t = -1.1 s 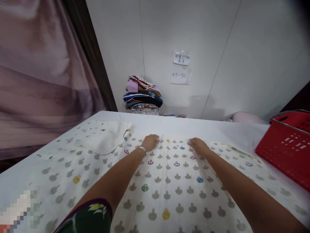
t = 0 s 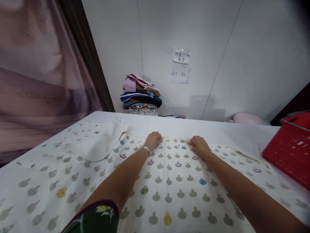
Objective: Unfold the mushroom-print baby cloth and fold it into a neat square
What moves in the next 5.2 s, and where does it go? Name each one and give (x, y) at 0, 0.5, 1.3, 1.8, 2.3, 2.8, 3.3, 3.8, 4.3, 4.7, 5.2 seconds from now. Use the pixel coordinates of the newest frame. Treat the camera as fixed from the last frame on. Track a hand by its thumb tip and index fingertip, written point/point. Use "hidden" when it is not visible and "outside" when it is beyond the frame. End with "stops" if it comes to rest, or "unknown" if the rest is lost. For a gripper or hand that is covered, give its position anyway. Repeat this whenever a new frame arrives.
white mushroom-print baby cloth: (169, 188) (168, 189) (168, 188) (168, 187) (168, 188) (168, 186) (166, 183) (167, 179) stops
left hand: (161, 138)/(161, 139) (161, 136)/(160, 137) (161, 134)/(160, 135) (161, 132)/(161, 133) (165, 135)/(165, 136) stops
right hand: (190, 143)/(190, 145) (190, 140)/(191, 141) (190, 139)/(190, 140) (190, 137)/(190, 138) (187, 138)/(186, 136) (182, 136)/(183, 137) (183, 136)/(185, 136) (224, 138)/(223, 139) (244, 151)/(247, 151) (248, 170)/(243, 169) (257, 167)/(248, 158)

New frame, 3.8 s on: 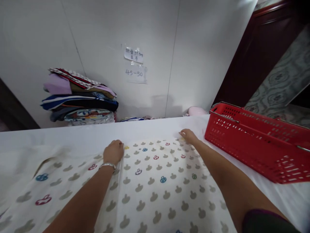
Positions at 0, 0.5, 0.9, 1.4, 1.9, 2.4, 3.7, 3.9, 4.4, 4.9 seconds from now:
right hand: (180, 133)/(180, 134) (195, 140)/(197, 139) (198, 155)/(195, 156) (203, 150)/(197, 145) (208, 155)/(206, 152) (214, 147)/(216, 147) (203, 141)/(205, 141) (200, 138)/(201, 134) (197, 140)/(200, 137) (201, 137)/(199, 133)

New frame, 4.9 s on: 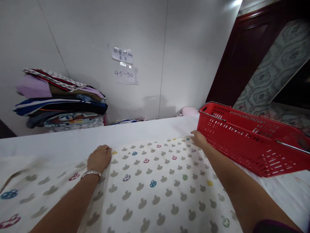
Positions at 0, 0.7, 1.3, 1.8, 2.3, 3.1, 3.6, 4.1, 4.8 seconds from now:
left hand: (110, 149)/(110, 150) (111, 149)/(110, 150) (110, 149)/(110, 150) (110, 149)/(110, 150) (111, 149)/(110, 150) (111, 149)/(110, 150) (111, 149)/(110, 150) (110, 146)/(108, 147) (126, 146)/(124, 147)
right hand: (192, 137)/(190, 133) (191, 142)/(190, 142) (193, 139)/(192, 140) (191, 138)/(190, 137) (189, 138)/(190, 137) (191, 137)/(191, 137) (189, 138)/(188, 138) (190, 130)/(189, 130) (173, 138)/(171, 137)

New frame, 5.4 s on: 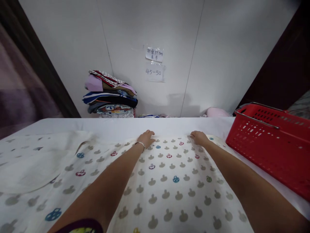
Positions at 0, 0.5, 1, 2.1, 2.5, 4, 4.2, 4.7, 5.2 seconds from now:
white mushroom-print baby cloth: (142, 190) (142, 190) (142, 185) (142, 187) (141, 186) (141, 182) stops
left hand: (154, 140)/(154, 135) (155, 139)/(155, 136) (154, 134)/(153, 134) (154, 134)/(153, 135) (154, 135)/(153, 135) (152, 133)/(151, 135) stops
right hand: (191, 136)/(191, 137) (191, 137)/(190, 137) (191, 132)/(190, 132) (190, 133)/(189, 131) (190, 132)/(189, 132) (186, 130)/(183, 128) (177, 132)/(176, 133) stops

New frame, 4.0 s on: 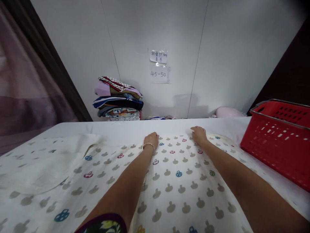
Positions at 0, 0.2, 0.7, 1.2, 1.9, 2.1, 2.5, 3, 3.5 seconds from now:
right hand: (193, 132)/(190, 130) (184, 135)/(182, 135) (184, 135)/(183, 136) (183, 135)/(182, 134) (206, 140)/(207, 137) (216, 142)/(217, 138) (230, 141)/(227, 140) (230, 139)/(227, 137) (216, 140)/(218, 136)

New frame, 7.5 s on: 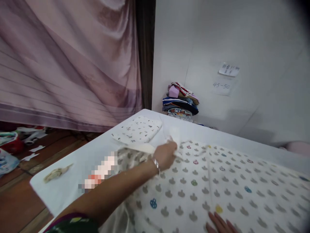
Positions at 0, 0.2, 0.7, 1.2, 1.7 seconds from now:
white mushroom-print baby cloth: (213, 183) (221, 191) (228, 205) (234, 214) (237, 218)
left hand: (173, 156)/(175, 151) (187, 219)/(189, 200) (197, 198)/(198, 198) (169, 156)/(169, 154) (178, 199)/(186, 194)

